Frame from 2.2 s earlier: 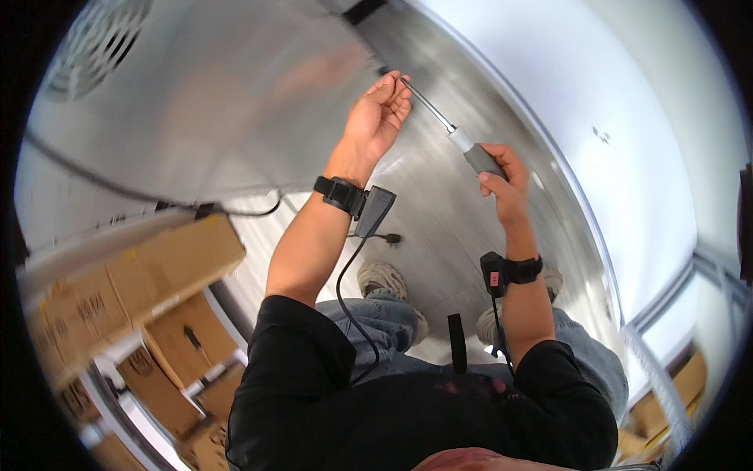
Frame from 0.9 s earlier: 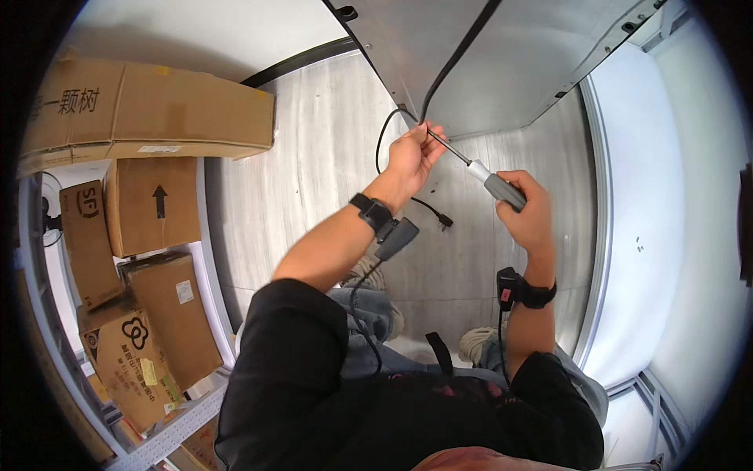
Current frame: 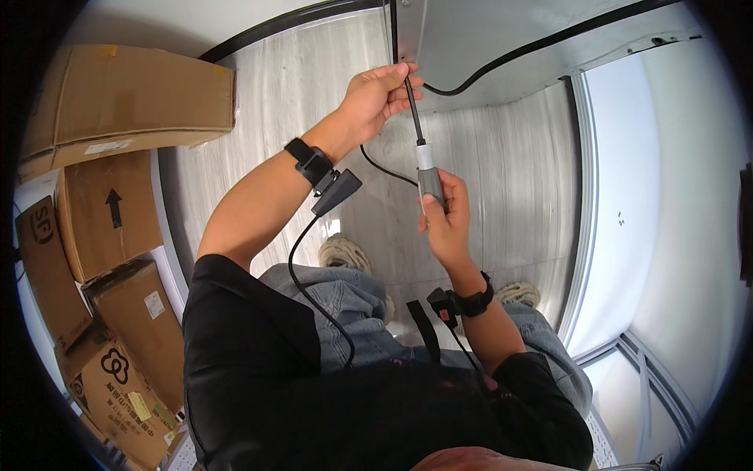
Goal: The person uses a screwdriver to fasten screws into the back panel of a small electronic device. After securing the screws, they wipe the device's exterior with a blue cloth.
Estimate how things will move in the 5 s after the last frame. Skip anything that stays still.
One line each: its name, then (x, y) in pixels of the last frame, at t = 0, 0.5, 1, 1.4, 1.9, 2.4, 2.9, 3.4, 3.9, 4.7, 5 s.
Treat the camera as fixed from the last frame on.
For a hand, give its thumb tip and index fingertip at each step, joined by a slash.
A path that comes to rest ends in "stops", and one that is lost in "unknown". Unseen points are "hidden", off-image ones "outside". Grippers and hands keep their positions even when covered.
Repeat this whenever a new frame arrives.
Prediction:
gray-handled screwdriver: (424, 154) (423, 175) (421, 166) (415, 180) (425, 166) (440, 160) (429, 160) (423, 149) (424, 143) stops
black power cord: (459, 89) (459, 89) (459, 89) (459, 89) (464, 124) (526, 105) stops
small metal screw: (405, 73) (394, 107) (388, 103) (371, 123) (383, 110) (404, 90) (408, 75) (403, 66) (405, 64) (405, 59) (406, 56)
left hand: (402, 65)/(417, 70) (391, 97)/(404, 102) (384, 96)/(378, 90) (370, 116)/(359, 108) (380, 100)/(392, 101) (401, 85)/(413, 86) (404, 69)/(420, 75) (397, 59)/(416, 64) (401, 57)/(415, 63) (398, 57)/(414, 65) (404, 67)/(421, 64)
right hand: (427, 196)/(434, 172) (432, 208)/(437, 189) (430, 201)/(435, 182) (429, 208)/(432, 188) (439, 199)/(442, 178) (450, 194)/(455, 173) (426, 201)/(445, 175) (420, 193)/(438, 167) (420, 189)/(439, 163) (417, 187)/(436, 162) (427, 183)/(432, 163)

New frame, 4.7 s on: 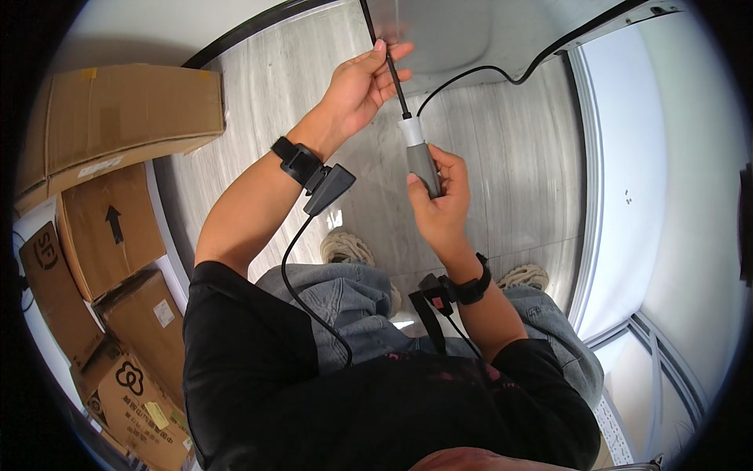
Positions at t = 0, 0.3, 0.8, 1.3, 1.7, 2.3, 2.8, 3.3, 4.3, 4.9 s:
gray-handled screwdriver: (411, 130) (414, 129) (409, 130) (412, 127) (408, 127) (405, 129) (405, 127) (408, 125) (485, 120) (671, 221)
left hand: (378, 43)/(397, 49) (385, 53)/(403, 47) (389, 55)/(404, 48) (392, 58)/(404, 49) (390, 55)/(405, 49) (392, 58)/(403, 52) (391, 58)/(402, 52) (396, 58)/(402, 52) (385, 85)/(399, 63) (590, 190)/(589, 187)
right hand: (410, 176)/(428, 149) (419, 172)/(423, 151) (420, 157)/(417, 158) (436, 145)/(409, 157) (425, 147)/(407, 157) (421, 142)/(399, 154) (425, 143)/(405, 155) (429, 139)/(412, 150) (510, 144)/(505, 143) (675, 243)/(667, 241)

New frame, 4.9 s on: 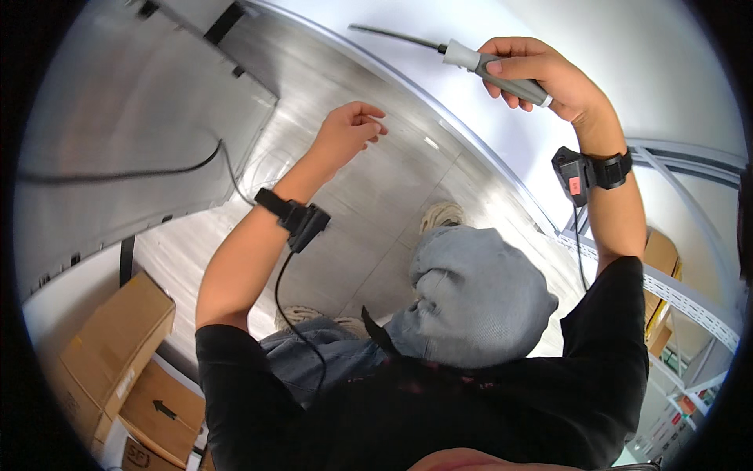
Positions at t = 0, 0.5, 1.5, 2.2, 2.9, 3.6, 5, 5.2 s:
gray-handled screwdriver: (459, 54) (525, 93) (415, 108) (301, 145) (253, 228) (239, 230) stops
small metal screw: hidden (440, 67) (344, 95) (249, 180) (215, 205) (199, 202) stops
left hand: (378, 123)/(383, 117) (446, 70)/(444, 61) (332, 95)/(337, 89) (241, 186)/(245, 177) (208, 207)/(213, 204) (197, 206)/(199, 198) stops
right hand: (492, 66)/(486, 75) (534, 105)/(526, 106) (437, 118)/(430, 110) (323, 142)/(319, 133) (262, 234)/(270, 230) (252, 244)/(258, 234) (251, 244)/(255, 244) (252, 237)/(255, 242)

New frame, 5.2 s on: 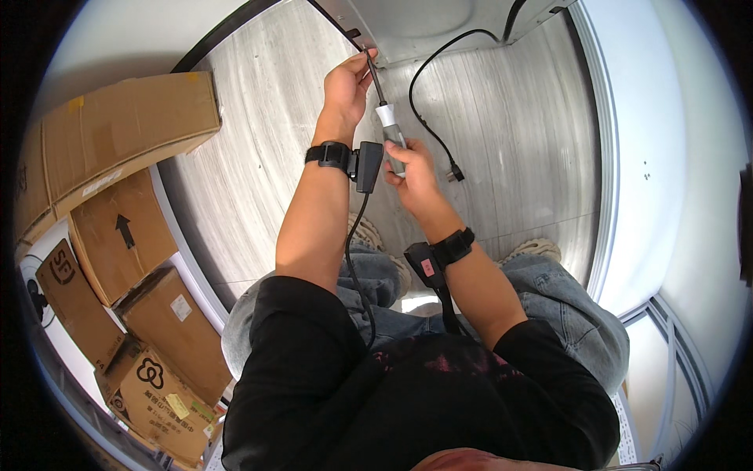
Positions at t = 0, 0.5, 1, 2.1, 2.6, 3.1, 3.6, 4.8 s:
gray-handled screwdriver: (386, 114) (384, 116) (383, 113) (388, 110) (383, 110) (388, 110) (402, 118) (620, 223)
left hand: (358, 55)/(371, 50) (363, 55)/(373, 53) (370, 62)/(377, 62) (373, 59)/(378, 63) (367, 60)/(370, 61) (374, 62)/(372, 61) (388, 70)/(389, 65) (633, 160)/(631, 154)
right hand: (400, 134)/(392, 139) (397, 136)/(391, 141) (407, 132)/(386, 144) (401, 121)/(390, 135) (392, 124)/(388, 131) (403, 123)/(396, 132) (419, 129)/(402, 135) (617, 233)/(610, 216)

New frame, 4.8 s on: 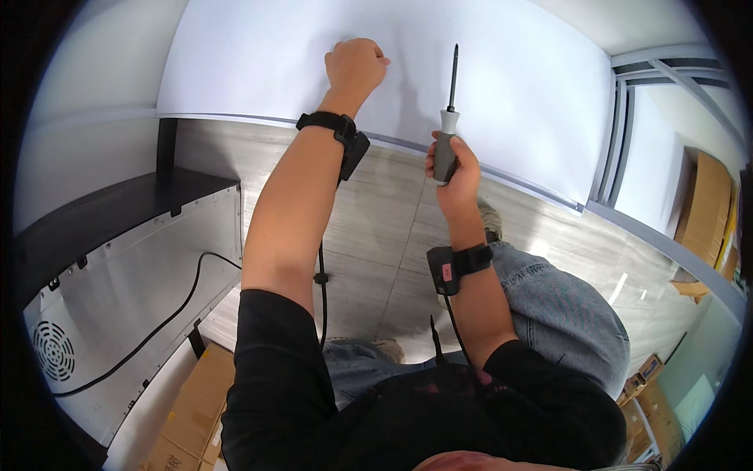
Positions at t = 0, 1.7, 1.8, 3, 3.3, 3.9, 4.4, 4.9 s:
gray-handled screwdriver: (449, 121) (288, 277) (286, 277) (286, 292) (288, 285) (280, 286) stops
small metal screw: hidden (268, 277) (267, 276) (250, 277) (250, 268) (247, 268) (244, 268) (242, 273)
left hand: (382, 58)/(376, 58) (261, 277)/(265, 273) (262, 278)/(266, 273) (247, 281)/(251, 273) (246, 272)/(250, 264) (245, 271)/(248, 265) (245, 272)/(248, 265) (249, 276)/(252, 266)
right hand: (457, 137)/(435, 134) (299, 278)/(295, 269) (297, 279)/(294, 271) (293, 295)/(298, 293) (297, 299)/(302, 288) (290, 299)/(295, 289) (288, 294)/(296, 287) (289, 289)/(297, 291)

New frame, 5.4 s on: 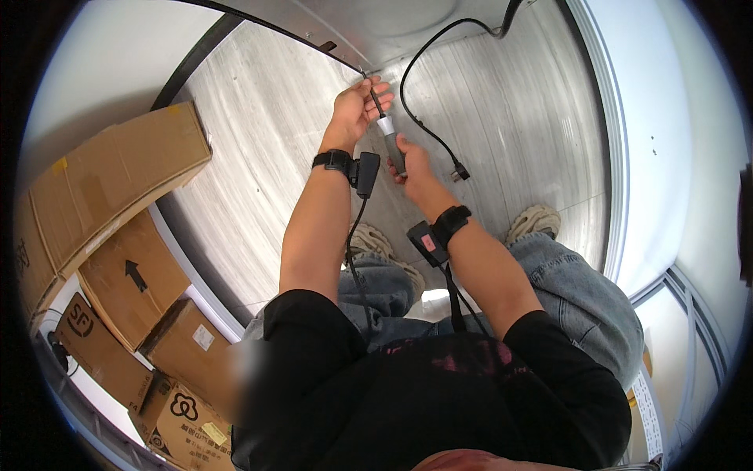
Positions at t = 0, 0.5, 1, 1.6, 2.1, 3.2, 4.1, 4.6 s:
left hand: (367, 81)/(379, 80) (366, 86)/(379, 86) (380, 94)/(390, 91) (390, 113)/(394, 98) (391, 112)/(394, 96) (394, 108)/(390, 91) (395, 111)/(384, 87) (398, 110)/(388, 91)

